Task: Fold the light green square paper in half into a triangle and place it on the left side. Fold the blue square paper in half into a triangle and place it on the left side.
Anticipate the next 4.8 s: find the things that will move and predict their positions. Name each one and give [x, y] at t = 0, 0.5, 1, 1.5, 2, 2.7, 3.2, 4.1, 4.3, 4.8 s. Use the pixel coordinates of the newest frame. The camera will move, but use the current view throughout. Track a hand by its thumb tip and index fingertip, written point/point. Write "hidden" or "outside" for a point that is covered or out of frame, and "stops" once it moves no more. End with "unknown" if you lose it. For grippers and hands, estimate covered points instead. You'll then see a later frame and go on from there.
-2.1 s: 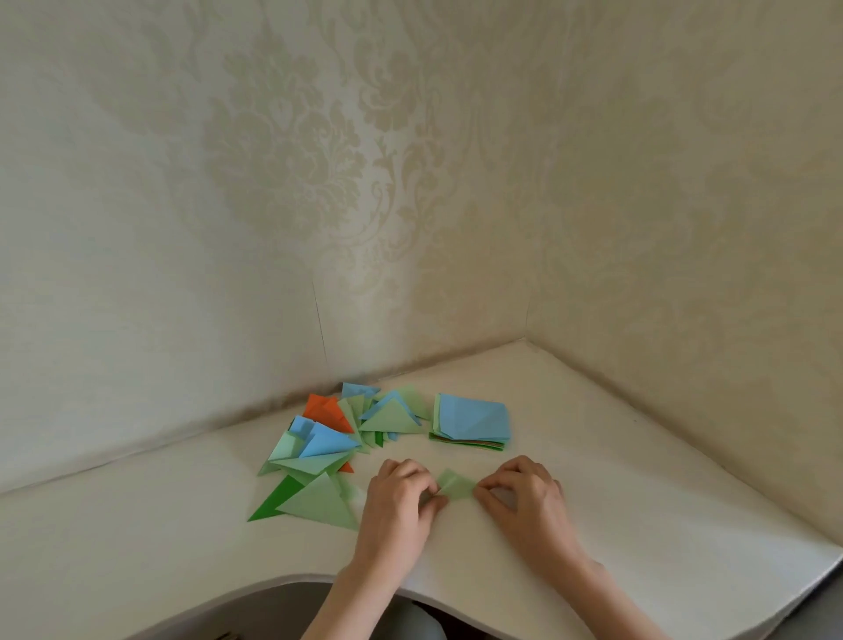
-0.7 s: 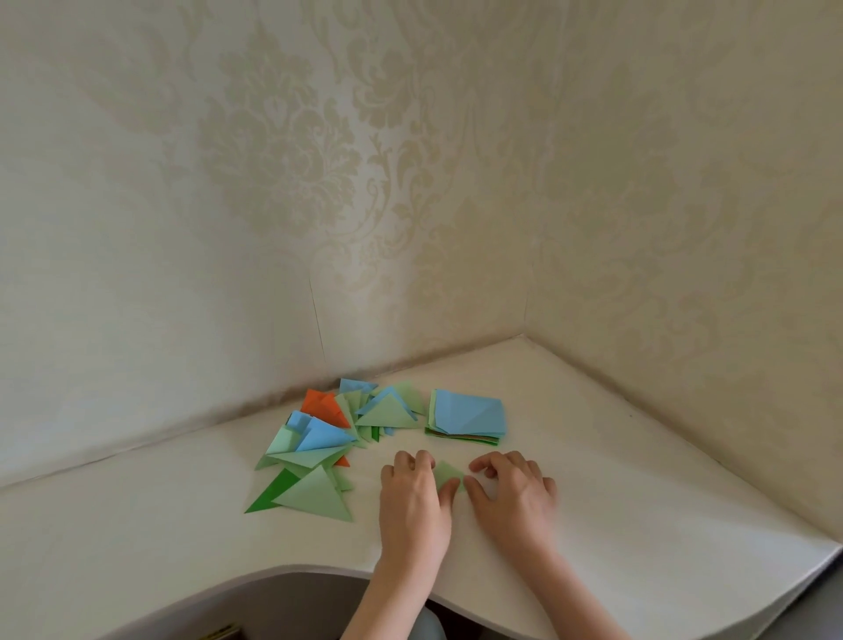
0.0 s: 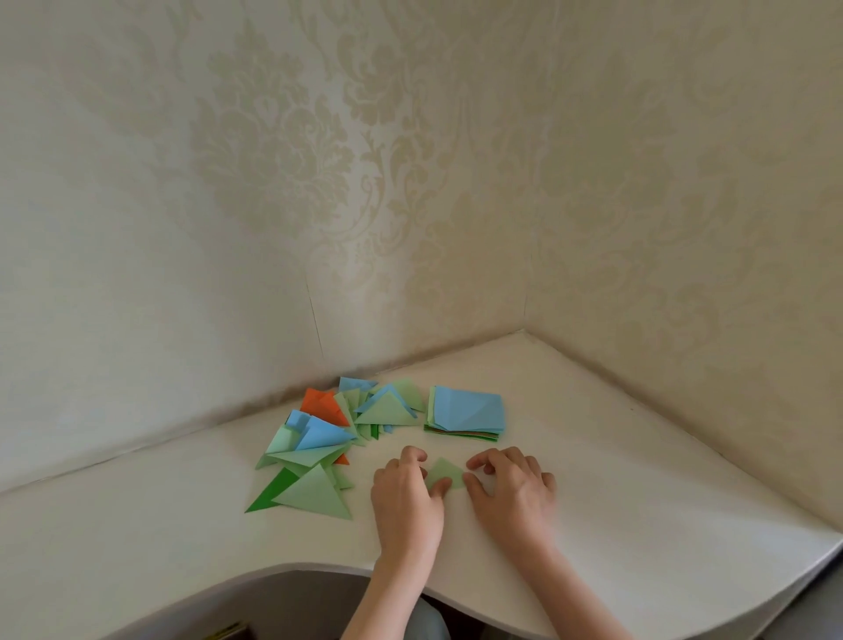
light green square paper: [444, 475] [419, 441] [391, 408] [382, 409] stops
blue square paper: [468, 410] [468, 410] [466, 404] [460, 406] [472, 468] [472, 470] [468, 468] [452, 474] [453, 474] [459, 483]
left hand: [443, 468]/[425, 450] [413, 444]/[414, 432] [381, 421]/[368, 397] [428, 470]/[418, 458] [446, 494]/[444, 463] [457, 487]/[448, 482] [431, 494]/[448, 476] [451, 491]/[440, 460] [452, 490]/[440, 458] [431, 481]/[436, 468]
right hand: [468, 468]/[471, 459] [473, 458]/[477, 447] [447, 445]/[451, 429] [450, 432]/[450, 430] [459, 497]/[461, 498] [459, 501]/[468, 487] [460, 498]/[466, 497] [461, 492]/[478, 510] [453, 499]/[477, 513] [482, 510]/[464, 490]

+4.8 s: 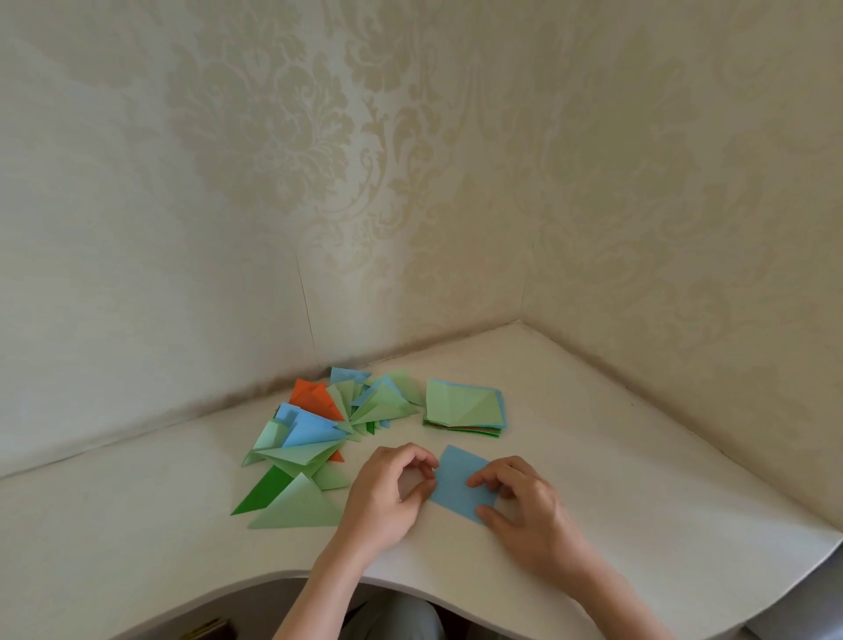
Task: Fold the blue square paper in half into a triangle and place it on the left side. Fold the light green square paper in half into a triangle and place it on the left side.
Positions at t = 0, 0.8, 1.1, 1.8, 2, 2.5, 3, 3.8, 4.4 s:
blue square paper: [464, 483] [454, 476] [458, 468] [461, 467] [458, 469] [461, 465] [421, 430] [395, 428] [381, 426]
light green square paper: [462, 405] [462, 405] [462, 405] [462, 405] [462, 405] [462, 405] [462, 405] [458, 404] [473, 437]
left hand: [432, 480]/[438, 466] [455, 497]/[443, 466] [433, 473]/[422, 477] [436, 468]/[421, 471] [427, 471]/[422, 470] [473, 486]/[438, 472] [402, 429]/[396, 423] [413, 429]/[399, 407] [454, 486]/[434, 438]
right hand: [485, 510]/[469, 490] [478, 494]/[478, 490] [476, 477]/[483, 482] [468, 469]/[479, 449] [490, 471]/[492, 454] [498, 474]/[493, 464] [491, 458]/[489, 450] [447, 450]/[448, 444] [474, 467]/[475, 463]

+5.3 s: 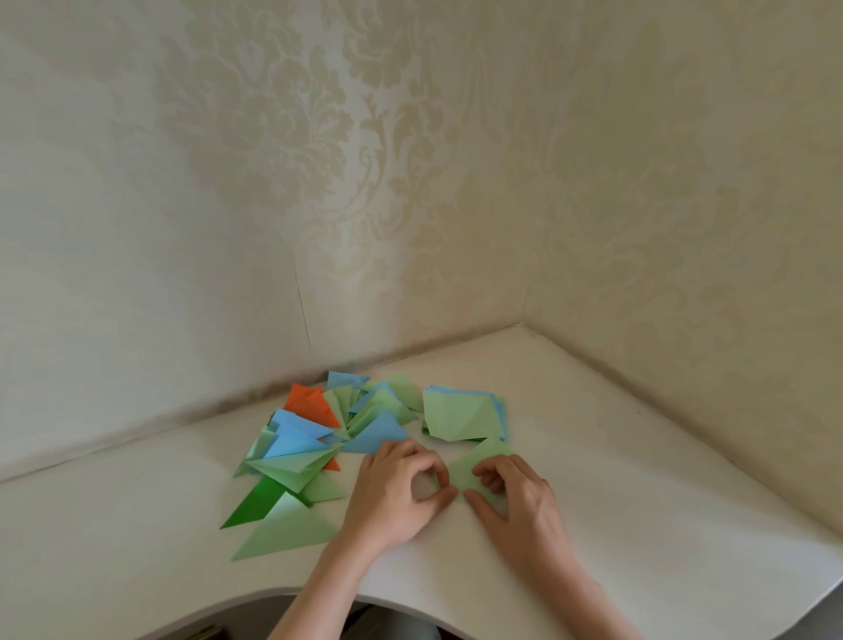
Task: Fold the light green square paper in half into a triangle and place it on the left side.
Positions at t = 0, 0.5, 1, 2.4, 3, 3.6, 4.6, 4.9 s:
light green square paper: [479, 465] [473, 470] [463, 475] [466, 486] [453, 480] [439, 485] stops
left hand: [460, 487]/[445, 481] [428, 489]/[445, 470] [451, 498]/[450, 488] [445, 487]/[452, 474] [479, 515]/[449, 483] [418, 495]/[441, 463] [399, 481]/[420, 452] [448, 489]/[426, 459]
right hand: [467, 496]/[475, 479] [466, 502]/[475, 497] [474, 498]/[480, 484] [521, 500]/[487, 467] [494, 515]/[457, 474] [471, 492]/[479, 498] [468, 486]/[472, 471] [469, 493]/[474, 478]

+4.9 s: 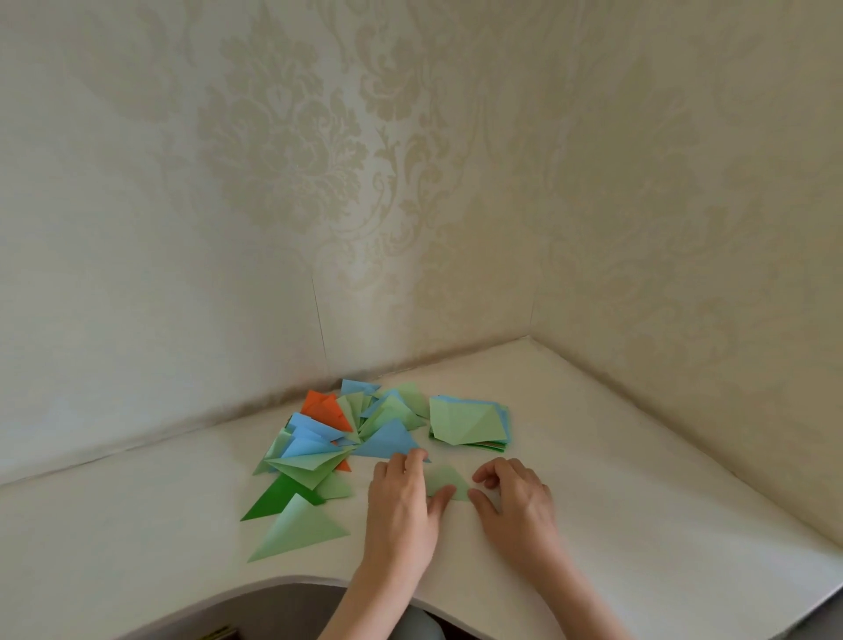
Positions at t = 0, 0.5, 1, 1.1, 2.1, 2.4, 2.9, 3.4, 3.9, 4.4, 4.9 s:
light green square paper: [445, 482] [440, 481] [394, 449] stops
light green square paper: [466, 422] [466, 422] [459, 415] [460, 415] [485, 475] [483, 475] [479, 479] [479, 480] [477, 480] [472, 488] [468, 488]
left hand: [452, 492]/[431, 463] [422, 467]/[425, 461] [381, 452]/[373, 439] [382, 460]/[370, 439] [455, 502]/[460, 481] [465, 503]/[462, 494] [471, 495]/[461, 485] [449, 488]/[462, 487] [436, 490]/[455, 480] [453, 491]/[457, 487] [469, 502]/[460, 477]
right hand: [472, 497]/[478, 483] [471, 483]/[474, 474] [446, 449]/[450, 438] [451, 446]/[449, 441] [476, 514]/[483, 512] [478, 509]/[482, 507] [472, 507]/[486, 493] [480, 508]/[478, 490] [485, 497]/[485, 501] [482, 490]/[486, 505] [468, 507]/[488, 513]

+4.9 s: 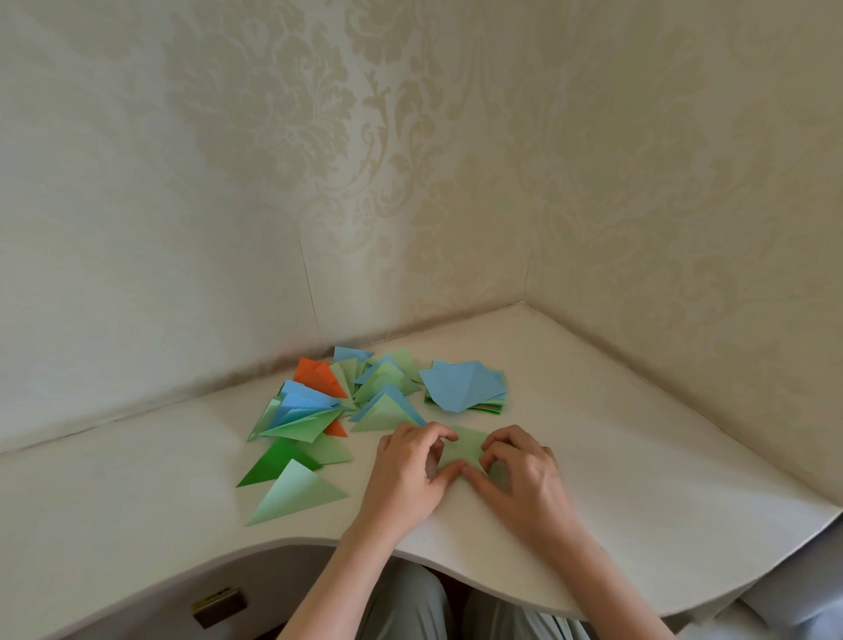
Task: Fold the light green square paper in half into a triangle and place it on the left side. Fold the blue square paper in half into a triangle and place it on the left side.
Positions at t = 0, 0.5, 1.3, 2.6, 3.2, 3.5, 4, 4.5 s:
light green square paper: [465, 449] [474, 454] [471, 461] [445, 455] [448, 455] [426, 452] [389, 424] [390, 421]
blue square paper: [458, 385] [458, 385] [458, 385] [458, 385] [458, 385] [458, 385] [455, 384] [479, 391]
left hand: [466, 462]/[457, 438] [444, 457]/[449, 447] [455, 479]/[452, 475] [410, 456]/[418, 445] [451, 450]/[435, 428] [406, 451]/[413, 426] [376, 440]/[371, 417] [373, 429]/[376, 424]
right hand: [465, 467]/[485, 472] [477, 474]/[475, 437] [473, 477]/[479, 462] [476, 458]/[478, 446] [476, 457]/[474, 452] [477, 447]/[477, 440] [451, 421]/[454, 408] [495, 421]/[501, 418]

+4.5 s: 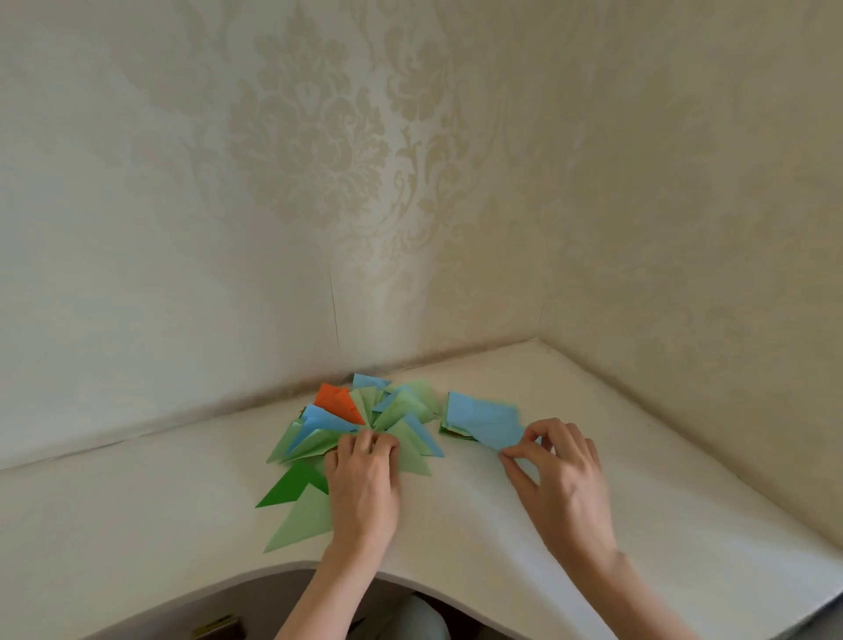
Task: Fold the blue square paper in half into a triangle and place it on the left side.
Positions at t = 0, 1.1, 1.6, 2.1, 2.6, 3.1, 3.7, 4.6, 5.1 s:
blue square paper: [495, 425] [513, 465] [487, 495] [486, 498] [481, 502] [478, 497] [483, 502] [481, 497] [486, 505]
blue square paper: [477, 417] [483, 459] [500, 457] stops
left hand: [389, 457]/[392, 452] [412, 481]/[416, 479] [460, 511]/[477, 492] [481, 508]/[479, 494] [472, 509]/[480, 485] [434, 512]/[470, 487] [455, 507]/[468, 508] [477, 507]/[473, 474] [448, 499]/[468, 488]
right hand: [510, 456]/[516, 453] [513, 511]/[525, 504] [479, 526]/[485, 526] [476, 519]/[492, 508] [485, 523]/[492, 511] [485, 520]/[489, 515] [497, 525]/[501, 528] [485, 515]/[504, 521] [498, 527]/[494, 502]

